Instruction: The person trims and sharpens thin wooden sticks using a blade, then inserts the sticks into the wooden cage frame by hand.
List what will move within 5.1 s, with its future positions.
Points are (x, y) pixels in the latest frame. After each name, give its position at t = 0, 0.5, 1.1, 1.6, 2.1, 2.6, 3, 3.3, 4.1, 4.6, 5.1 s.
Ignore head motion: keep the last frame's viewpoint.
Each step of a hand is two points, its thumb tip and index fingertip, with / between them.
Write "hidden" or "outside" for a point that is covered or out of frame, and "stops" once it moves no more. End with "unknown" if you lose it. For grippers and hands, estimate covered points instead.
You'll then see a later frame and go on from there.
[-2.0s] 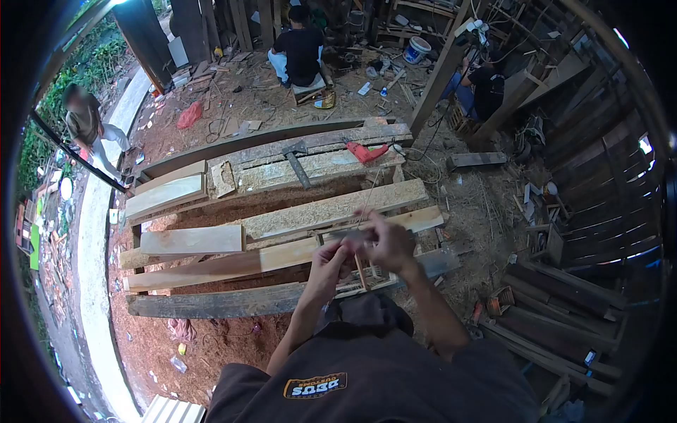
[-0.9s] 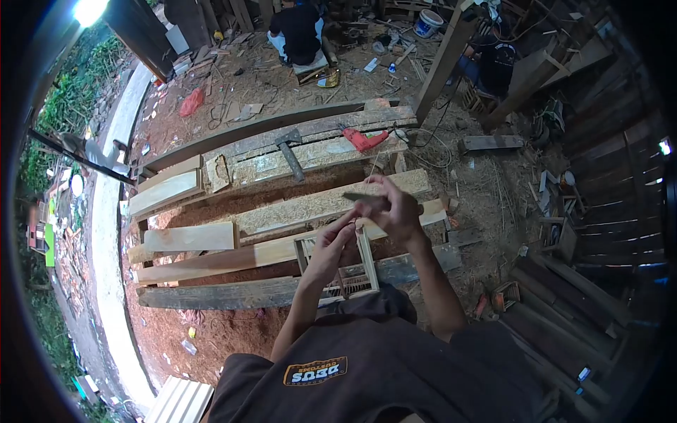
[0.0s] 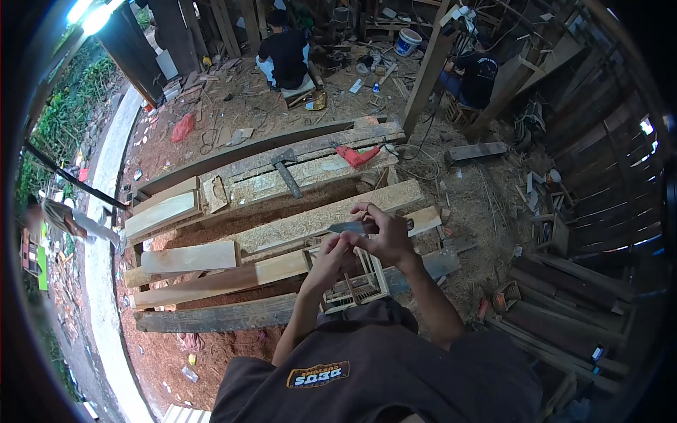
small knife: (361, 226) (366, 219) (358, 218) (359, 218) (371, 210) (372, 211) (367, 218) (365, 218) (362, 216) (365, 212) (363, 207)
left hand: (348, 235)/(356, 237) (352, 239)/(357, 225) (347, 230)/(355, 221) (347, 229)/(351, 215) (348, 225)/(357, 224) (351, 225)/(361, 221) (353, 227)/(363, 222) (350, 226)/(359, 225) (349, 224)/(358, 223) (348, 226)/(355, 215) (346, 223)/(354, 217)
right hand: (344, 239)/(356, 209) (351, 226)/(361, 211) (345, 223)/(361, 204) (345, 227)/(358, 205) (354, 217)/(363, 199) (360, 212)/(374, 210) (357, 221)/(375, 213) (354, 222)/(373, 212) (348, 223)/(368, 213) (352, 216)/(372, 210) (350, 212)/(367, 207)

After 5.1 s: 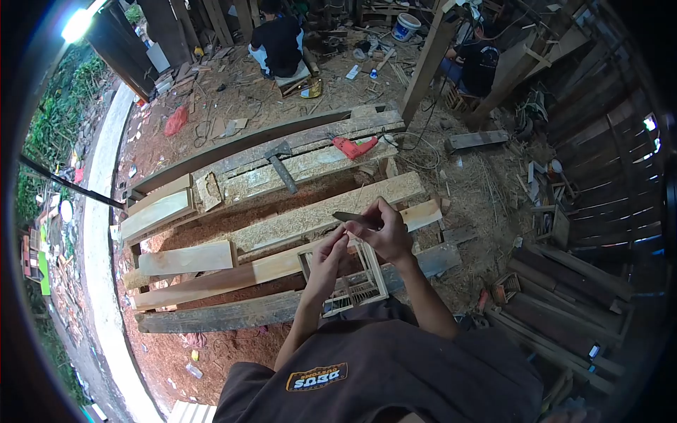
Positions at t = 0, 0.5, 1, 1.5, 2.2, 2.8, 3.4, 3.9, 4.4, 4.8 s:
small knife: (362, 220) (369, 214) (363, 225) (364, 230) (356, 243) (351, 250) (345, 251) (343, 249) (349, 240) (366, 226)
thin wooden stick: (351, 223) (354, 218) (357, 212) (360, 215) (351, 232) (346, 240) (342, 239) (340, 236) (345, 228) (357, 219)
left hand: (343, 238)/(352, 229) (343, 236)/(353, 240) (348, 238)/(354, 235) (347, 243)/(351, 244) (340, 255)/(346, 255) (335, 259)/(336, 267) (334, 257)/(339, 241) (330, 254)/(334, 239) (335, 255)/(341, 244) (342, 247)/(350, 244)
right hand: (347, 227)/(365, 219) (355, 220)/(374, 213) (349, 234)/(357, 211) (351, 237)/(362, 207) (342, 253)/(351, 225) (337, 263)/(342, 228) (339, 251)/(349, 221) (331, 261)/(337, 229) (336, 250)/(344, 222) (350, 235)/(361, 211)

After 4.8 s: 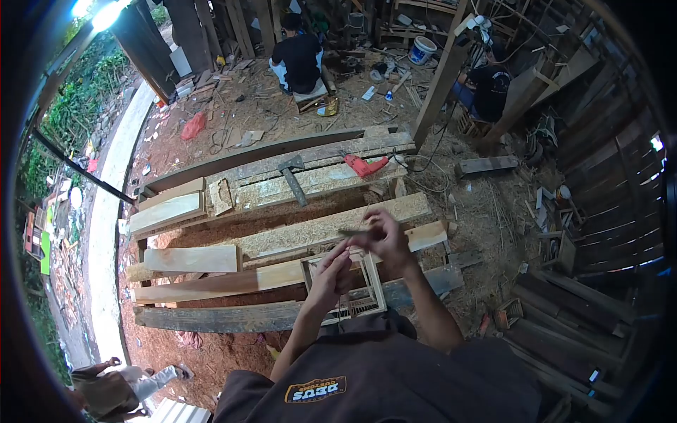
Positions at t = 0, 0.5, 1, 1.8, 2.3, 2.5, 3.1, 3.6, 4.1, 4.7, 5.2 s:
thin wooden stick: (360, 226) (365, 225) (363, 232) (359, 236) (360, 236) (359, 238) (362, 241) (362, 246) (354, 254) stops
left hand: (343, 252)/(351, 250) (358, 243)/(364, 242) (353, 246)/(360, 247) (353, 249)/(360, 239) (352, 251)/(359, 257) (351, 250)/(357, 257) (354, 248)/(357, 256) (350, 256)/(361, 245) (348, 260)/(358, 253) stops
right hand: (351, 241)/(364, 220) (355, 236)/(367, 225) (351, 249)/(366, 222) (353, 246)/(367, 225) (349, 251)/(364, 233) (353, 248)/(369, 223) (356, 248)/(374, 226) (364, 233)/(385, 226) (355, 251)/(385, 247) (362, 243)/(392, 242) (361, 251)/(391, 251)

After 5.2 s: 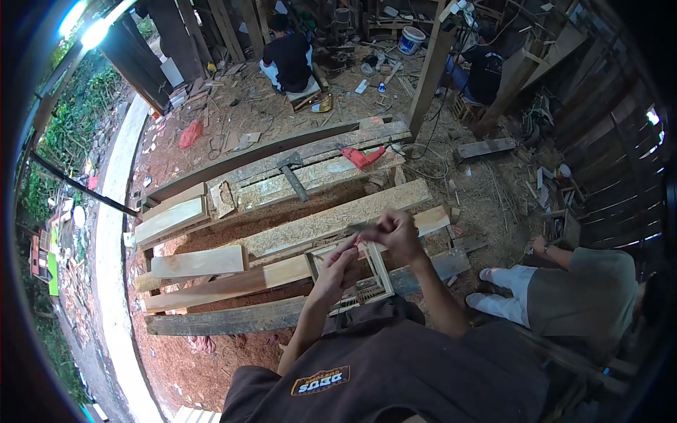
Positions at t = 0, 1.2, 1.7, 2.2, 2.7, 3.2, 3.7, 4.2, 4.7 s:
small knife: (373, 227) (369, 226) (349, 219) (353, 221) (355, 232) (359, 233) (364, 235) (386, 220) (399, 217)
thin wooden stick: (359, 239) (353, 239) (337, 237) (339, 237) (346, 242) (349, 245) (352, 247) (368, 237) (391, 234)
left hand: (352, 247)/(360, 234) (349, 248)/(357, 248) (334, 244)/(342, 238) (337, 245)/(344, 232) (344, 244)/(349, 232) (350, 243)/(352, 244) (352, 249)/(360, 236) (359, 255)/(363, 236) (386, 255)/(388, 238)
right hand: (361, 234)/(390, 232) (358, 234)/(388, 230) (338, 228)/(371, 221) (342, 229)/(373, 223) (346, 237)/(378, 228) (350, 239)/(383, 230) (355, 245)/(388, 235) (375, 228)/(407, 223) (395, 223)/(395, 220)

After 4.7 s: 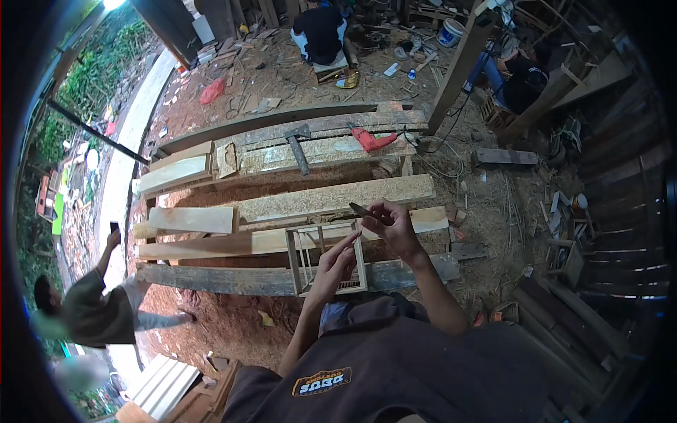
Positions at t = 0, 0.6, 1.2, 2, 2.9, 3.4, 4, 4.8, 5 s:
small knife: (369, 214) (370, 241) (369, 238) (335, 252) (305, 282) (377, 296) hidden hidden (536, 339)
thin wooden stick: (359, 229) (365, 236) (363, 234) (330, 250) (296, 271) (373, 287) (458, 300) (545, 344) (547, 327)
wooden cage frame: (326, 259) (326, 259) (326, 259) (326, 259) (326, 259) (327, 260) (382, 270) (504, 303) (516, 294)
left hand: (350, 250)/(358, 233) (363, 242)/(370, 245) (361, 251)/(367, 237) (321, 264)/(329, 251) (284, 281)/(285, 260) (319, 297)/(322, 281) (397, 303)/(397, 299) (521, 330)/(514, 330) (533, 313)/(529, 312)
right hand: (361, 220)/(365, 216) (361, 253)/(362, 219) (362, 238)/(368, 208) (332, 246)/(340, 221) (287, 276)/(290, 279) (375, 281)/(367, 287) (452, 315)/(445, 315) (532, 353)/(531, 349) (541, 330)/(537, 331)

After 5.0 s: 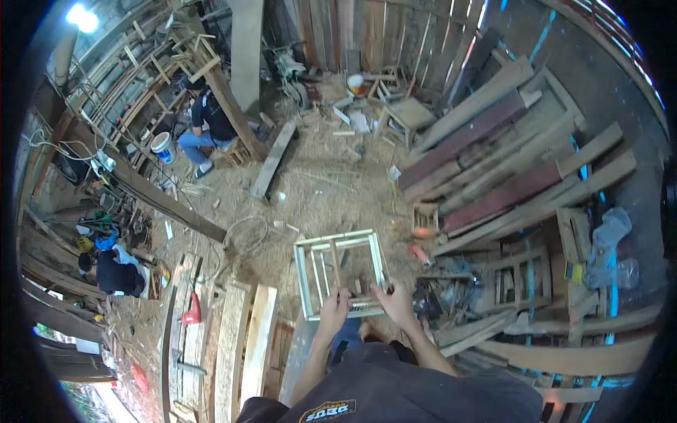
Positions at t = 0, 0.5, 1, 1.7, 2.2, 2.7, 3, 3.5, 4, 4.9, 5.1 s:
small knife: (389, 289) (401, 191) (400, 110) (373, 57) (352, 42) (301, 41) (280, 52) (262, 90) (271, 100) (230, 169) (240, 182)
thin wooden stick: (385, 265) (398, 162) (393, 104) (371, 61) (352, 53) (296, 42) (269, 53) (255, 93) (267, 105) (230, 177) hidden
wooden cage frame: (341, 275) (354, 180) (357, 127) (345, 100) (330, 80) (287, 84) (269, 96) (261, 129) (286, 142) (266, 188) (274, 197)
left hand: (346, 291)/(346, 290) (292, 195)/(284, 183) (329, 115)/(337, 122) (323, 65)/(315, 65) (300, 56)/(297, 56) (256, 73)/(256, 80) (256, 89)/(252, 91) (278, 97)/(271, 109) (308, 100)/(308, 117) (260, 148)/(262, 149) (269, 162)/(271, 164)
right hand: (377, 283)/(382, 281) (385, 182)/(385, 190) (385, 110)/(386, 116) (363, 57)/(361, 58) (342, 44)/(340, 47) (293, 46)/(292, 51) (274, 56)/(271, 62) (264, 92)/(260, 99) (278, 102)/(273, 110) (235, 168)/(237, 174) (245, 182)/(246, 186)

